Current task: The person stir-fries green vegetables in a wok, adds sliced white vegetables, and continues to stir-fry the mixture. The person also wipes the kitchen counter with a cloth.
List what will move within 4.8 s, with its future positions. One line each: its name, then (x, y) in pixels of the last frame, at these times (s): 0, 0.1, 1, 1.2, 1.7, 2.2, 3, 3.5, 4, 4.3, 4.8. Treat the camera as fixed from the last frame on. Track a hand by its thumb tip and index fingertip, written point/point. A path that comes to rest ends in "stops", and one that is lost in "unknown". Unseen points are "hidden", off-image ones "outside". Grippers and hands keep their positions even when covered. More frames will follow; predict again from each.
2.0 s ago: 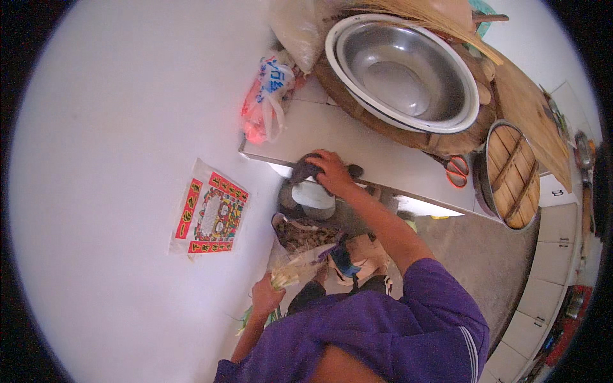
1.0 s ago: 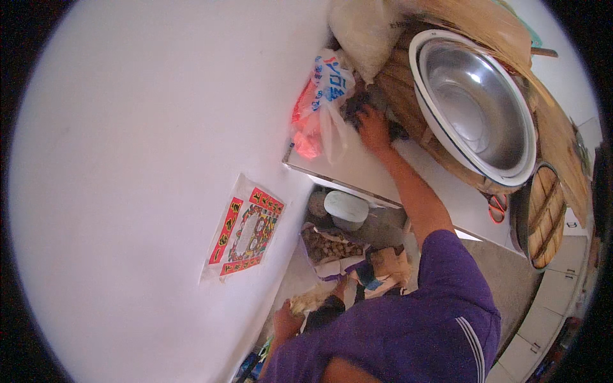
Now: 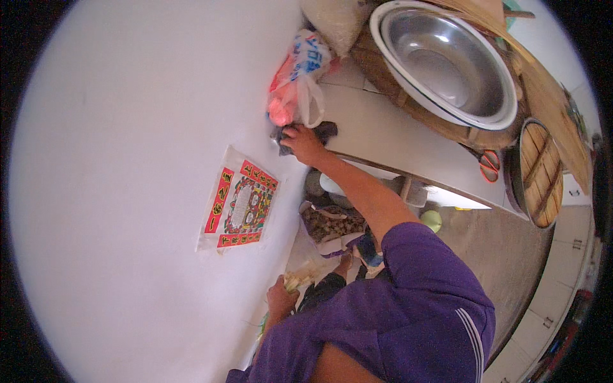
dark gray cloth: (305, 136) (318, 137) (355, 86) (338, 72) (337, 127) (370, 148) (422, 220) (494, 215) (432, 184) (376, 164) (292, 154)
bunch of green onions: (279, 301) (278, 293) (283, 281) (282, 293) (281, 288) (291, 266) (360, 120) (353, 117) (363, 122) stops
left hand: (295, 290)/(284, 278) (296, 284)/(285, 271) (298, 275)/(287, 261) (298, 286)/(285, 273) (296, 284)/(283, 271) (308, 261)/(300, 243) (389, 126)/(388, 123) (382, 135)/(380, 107) (352, 174)/(344, 142) (309, 232)/(295, 208) (286, 271)/(268, 253)
right hand: (293, 147)/(284, 142) (308, 149)/(298, 145) (362, 86)/(362, 76) (337, 79)/(340, 71) (328, 140)/(316, 126) (359, 165)/(353, 150) (429, 222)/(428, 211) (516, 212)/(512, 204) (443, 181)/(446, 179) (384, 158)/(393, 159) (303, 146)/(305, 145)

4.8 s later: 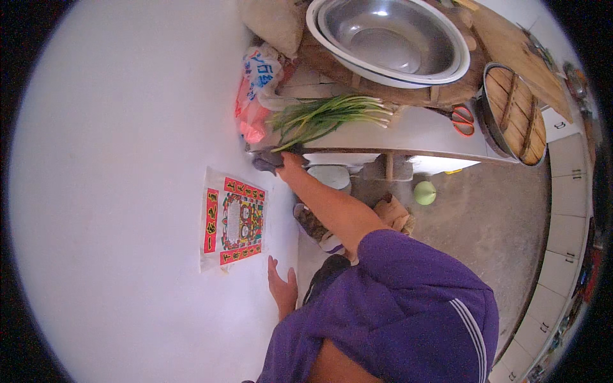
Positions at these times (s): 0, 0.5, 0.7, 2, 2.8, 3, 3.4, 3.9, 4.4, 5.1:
dark gray cloth: (272, 161) (281, 167) (353, 207) (437, 205) (477, 288) (470, 297) (471, 301) (511, 270) (540, 267) (566, 287)
round wooden lid: (515, 113) (515, 113) (515, 113) (515, 113) (515, 113) (515, 113) (505, 111) (499, 113) (506, 111) hidden
left hand: (291, 272)/(269, 258) (286, 276)/(274, 265) (295, 256)/(287, 241) (391, 171)/(386, 153) (492, 136)/(488, 134) (488, 126)/(479, 115) (492, 104)/(488, 96) (490, 104)/(485, 100) (508, 94)/(506, 78) (571, 281)/(567, 289)
right hand: (281, 150)/(283, 149) (284, 165)/(281, 162) (350, 203)/(345, 185) (442, 202)/(434, 191) (485, 290)/(487, 281) (477, 301)/(480, 293) (479, 305)/(482, 298) (518, 273)/(519, 269) (546, 272)/(547, 269) (569, 291)/(575, 288)

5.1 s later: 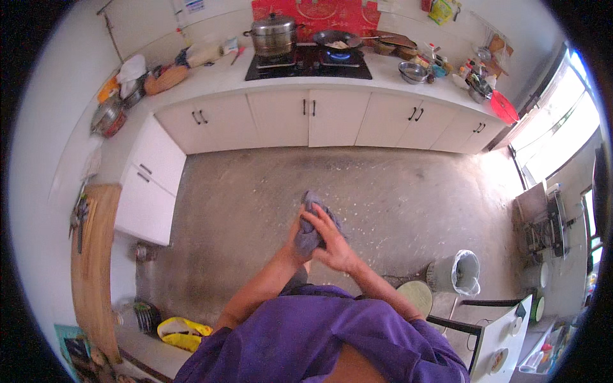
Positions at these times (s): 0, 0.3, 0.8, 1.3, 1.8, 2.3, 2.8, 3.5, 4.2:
dark gray cloth: (314, 225) (334, 170) (354, 107) (382, 81) (382, 81) (390, 74) (387, 62) stops
metal spatula: (356, 40) (356, 40) (356, 40) (356, 40) (364, 46) (367, 32) (358, 46) (355, 35) (362, 45)
left hand: (301, 211)/(321, 209) (320, 158)/(333, 157) (347, 95)/(359, 106) (345, 58)/(344, 65) (367, 85)/(358, 85) (389, 92)/(387, 85) (346, 66)/(354, 70) (354, 61)/(357, 63) (354, 62)/(357, 65)
right hand: (312, 244)/(308, 215) (320, 174)/(322, 151) (356, 100)/(358, 96) (382, 48)/(379, 41) (382, 42)/(380, 39) (381, 30)/(380, 29) (368, 42)/(370, 44) (369, 31)/(368, 34) (372, 41)/(374, 45)

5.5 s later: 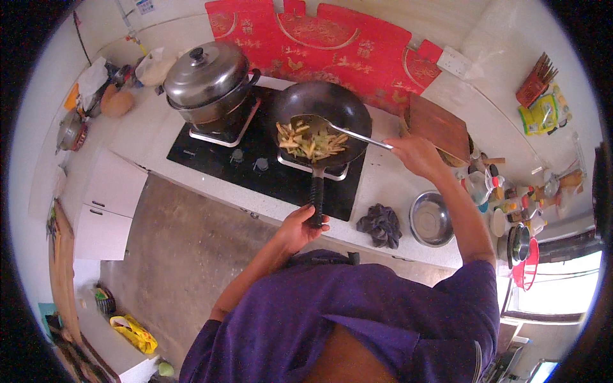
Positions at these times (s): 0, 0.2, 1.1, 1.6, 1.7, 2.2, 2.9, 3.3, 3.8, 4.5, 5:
metal spatula: (356, 136) (354, 153) (366, 131) (356, 143) (355, 141) (345, 146) (360, 127) (366, 110) (346, 132) (349, 114) (322, 104)
right hand: (393, 151)/(387, 142) (390, 166)/(384, 160) (388, 138)/(383, 140) (372, 144)/(367, 148) (370, 144)/(366, 148) (376, 158)/(373, 153) (375, 130)/(374, 134) (380, 118)/(380, 123) (387, 135)/(370, 128) (387, 115)/(379, 111) (338, 98)/(337, 94)

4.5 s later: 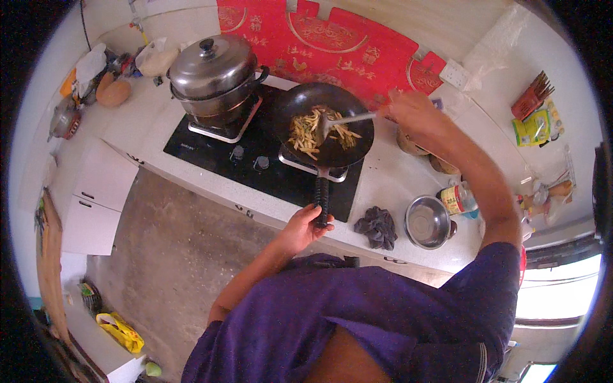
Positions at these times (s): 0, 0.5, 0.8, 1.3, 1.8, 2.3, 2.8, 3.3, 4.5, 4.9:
metal spatula: (358, 118) (332, 106) (333, 105) (334, 102) (390, 136) (346, 118) (324, 93) (303, 102) (383, 133) (375, 149)
right hand: (395, 122)/(386, 117) (348, 101)/(347, 98) (354, 89)/(354, 87) (345, 91)/(342, 88) (426, 137)/(416, 133) (373, 115)/(368, 115) (346, 96)/(344, 93) (303, 87)/(303, 82) (411, 148)/(400, 140) (388, 155)/(384, 158)

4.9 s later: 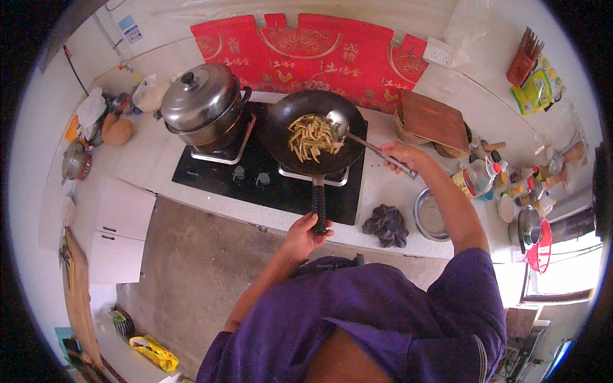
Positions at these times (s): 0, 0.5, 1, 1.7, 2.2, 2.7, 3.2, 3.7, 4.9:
metal spatula: (369, 146) (377, 129) (361, 156) (352, 140) (355, 140) (347, 156) (356, 118) (343, 133) (366, 158)
right hand: (383, 150)/(380, 154) (397, 144)/(392, 137) (380, 161)/(375, 164) (371, 141)/(365, 142) (388, 153)/(382, 149) (378, 167)/(371, 160) (380, 132)/(367, 120) (378, 136)/(361, 131) (395, 174)/(386, 167)

